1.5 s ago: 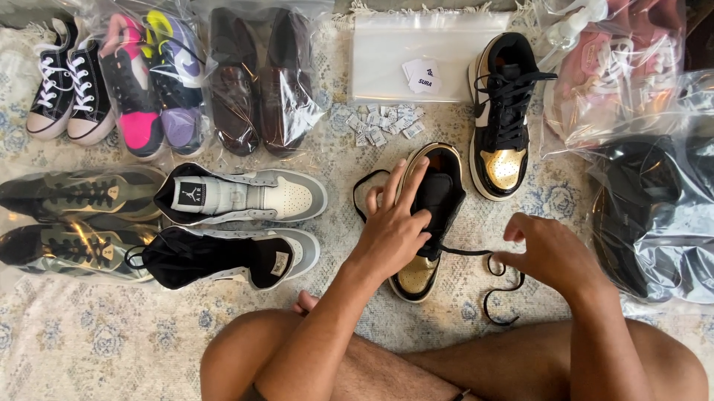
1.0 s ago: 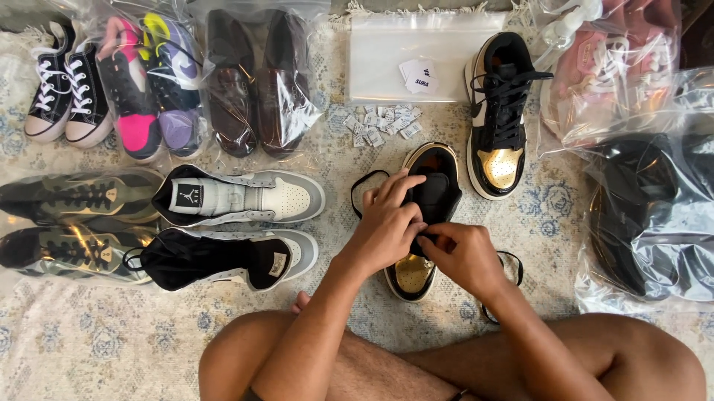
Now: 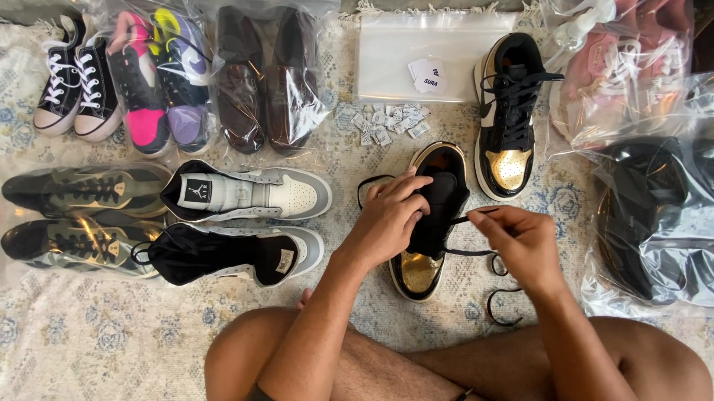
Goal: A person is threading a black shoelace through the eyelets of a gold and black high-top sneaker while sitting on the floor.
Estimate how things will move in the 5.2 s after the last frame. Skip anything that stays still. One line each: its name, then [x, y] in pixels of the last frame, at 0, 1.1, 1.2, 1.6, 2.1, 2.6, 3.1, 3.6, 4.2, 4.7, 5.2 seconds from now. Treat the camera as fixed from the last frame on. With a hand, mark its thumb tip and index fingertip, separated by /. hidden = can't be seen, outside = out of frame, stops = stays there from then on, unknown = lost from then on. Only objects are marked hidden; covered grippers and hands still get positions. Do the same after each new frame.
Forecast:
black shoelace: [455, 236] [425, 245] [424, 243] [417, 240] [422, 242] [424, 242] [446, 245] [458, 239] [462, 233] [450, 244] [415, 242]
left hand: [419, 211]/[424, 214] [400, 239]/[402, 230] [395, 233]/[400, 225] [400, 221]/[408, 219] [401, 239]/[396, 237] [411, 234]/[406, 225] [414, 225]/[421, 206] [411, 229]/[420, 207] [412, 228]/[423, 206] [394, 236]/[397, 222] [391, 227]/[393, 218]
right hand: [474, 217]/[472, 222] [433, 251]/[435, 237] [433, 250]/[433, 238] [438, 247]/[432, 236] [439, 242]/[439, 233] [441, 232]/[441, 231] [459, 233]/[453, 231] [490, 232]/[490, 230] [512, 222]/[520, 225] [471, 203]/[464, 222] [431, 247]/[430, 238]

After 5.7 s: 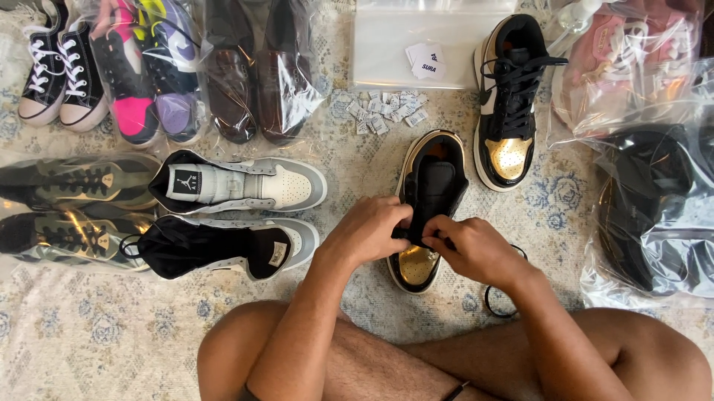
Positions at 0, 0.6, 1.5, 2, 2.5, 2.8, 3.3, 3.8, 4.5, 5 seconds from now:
left hand: [400, 244]/[405, 229] [402, 232]/[398, 231] [383, 235]/[375, 229] [385, 239]/[379, 231] [420, 224]/[430, 221] [383, 215]/[390, 205] [411, 212]/[421, 200] [384, 205]/[390, 199] [390, 217]/[395, 210] [393, 210]/[420, 191]
right hand: [433, 241]/[428, 237] [441, 237]/[439, 234] [444, 259]/[440, 268] [449, 255]/[437, 260] [438, 237]/[433, 245] [468, 230]/[462, 233] [427, 243]/[417, 237] [438, 267]/[430, 272] [429, 232]/[427, 224] [434, 227]/[431, 223]

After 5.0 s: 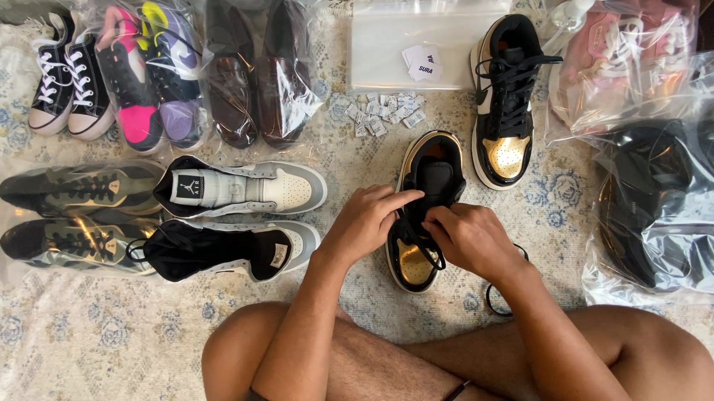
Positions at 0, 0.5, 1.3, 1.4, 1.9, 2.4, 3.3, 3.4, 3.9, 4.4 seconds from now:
black shoelace: [417, 239] [424, 243] [424, 244] [420, 244] [416, 241] [419, 241] [425, 246] [428, 247] [432, 245] [423, 241]
left hand: [393, 211]/[419, 191] [398, 223]/[421, 191] [399, 229]/[420, 199] [398, 231]/[420, 198] [398, 231]/[421, 197] [400, 228]/[421, 199] [397, 229]/[421, 198] [398, 229]/[420, 199] [400, 236]/[422, 204] [411, 232]/[425, 206]
right hand: [434, 227]/[431, 222] [443, 229]/[441, 230] [444, 232]/[446, 231] [431, 234]/[429, 222] [427, 228]/[427, 231] [433, 238]/[436, 232] [435, 227]/[433, 224] [437, 227]/[432, 228] [444, 229]/[440, 235] [435, 236]/[438, 228]

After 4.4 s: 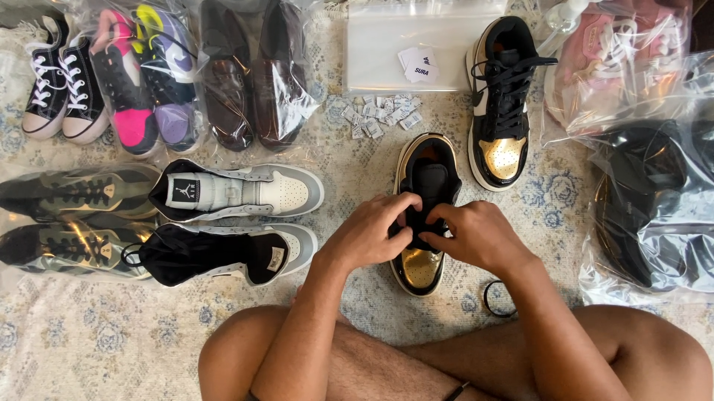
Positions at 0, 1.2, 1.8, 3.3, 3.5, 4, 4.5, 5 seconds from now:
black shoelace: [419, 241] [423, 240] [440, 237] [426, 238] [425, 238] [425, 239] [450, 246] [450, 246]
gold and black sneaker: [425, 214] [421, 213] [425, 213] [421, 216] [420, 216] [421, 216] [422, 218] [410, 233]
left hand: [407, 231]/[421, 206] [397, 226]/[417, 197] [407, 246]/[417, 205] [415, 242]/[417, 204] [415, 236]/[418, 208] [411, 231]/[423, 222] [406, 235]/[414, 229] [433, 257]/[437, 239]
right hand: [431, 236]/[434, 227] [444, 232]/[444, 230] [469, 234]/[465, 237] [436, 237]/[442, 239] [436, 236]/[444, 240] [439, 239]/[446, 246] [493, 267]/[545, 284] [545, 204]/[536, 236]

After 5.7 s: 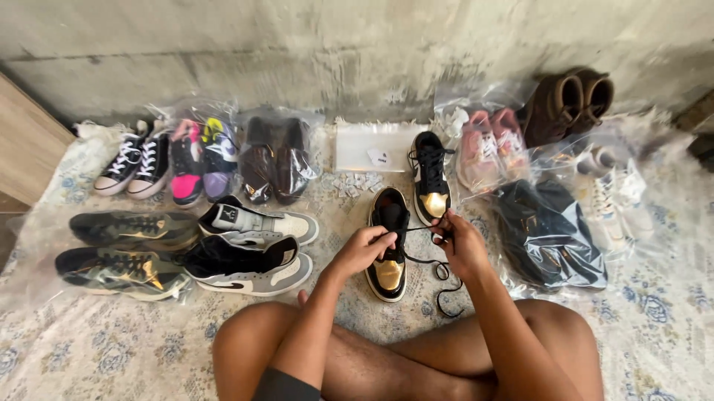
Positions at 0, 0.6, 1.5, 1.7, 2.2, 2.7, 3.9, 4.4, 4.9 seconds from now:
black shoelace: [415, 239] [419, 237] [426, 226] [424, 227] [434, 249] [430, 245] [422, 255] [414, 247] [421, 251]
gold and black sneaker: [388, 244] [388, 244] [388, 244] [388, 244] [388, 244] [388, 244] [418, 236] stops
left hand: [392, 234]/[393, 249] [403, 204]/[400, 211] [373, 179]/[362, 203] [364, 179]/[354, 213] [388, 278]/[360, 293] [381, 255]/[367, 271] [406, 251]/[394, 252] [359, 267]/[357, 263] [410, 243]/[398, 245]
right hand: [452, 212]/[447, 218] [440, 198]/[442, 202] [503, 189]/[499, 205] [529, 187]/[519, 205] [548, 186]/[556, 217] [544, 202]/[532, 207] [434, 263]/[445, 252] [437, 250]/[446, 240] [434, 253]/[440, 252]

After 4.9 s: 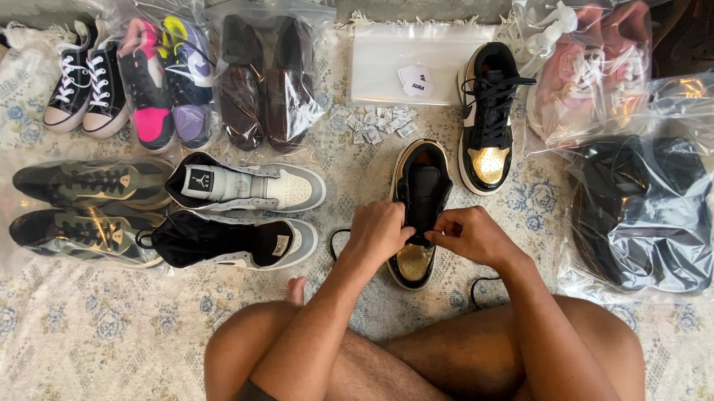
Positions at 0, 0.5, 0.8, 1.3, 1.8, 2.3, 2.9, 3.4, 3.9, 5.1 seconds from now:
black shoelace: [419, 237] [419, 238] [418, 238] [421, 239] [422, 239] [426, 236] [433, 236] [398, 240] [407, 241] [425, 199]
left hand: [409, 229]/[397, 231] [408, 229]/[399, 221] [403, 232]/[399, 230] [409, 233]/[406, 238] [412, 232]/[410, 237] [413, 229]/[411, 235] [385, 229]/[375, 243] [198, 249]/[204, 255] [229, 193]/[232, 167] [410, 172]/[416, 171]
right hand: [434, 240]/[440, 239] [435, 246]/[437, 248] [434, 247]/[435, 245] [436, 238]/[437, 243] [432, 247]/[432, 249] [450, 235]/[446, 247] [510, 235]/[501, 259] outside/[703, 295] [692, 308]/[702, 319] [458, 213]/[445, 231]

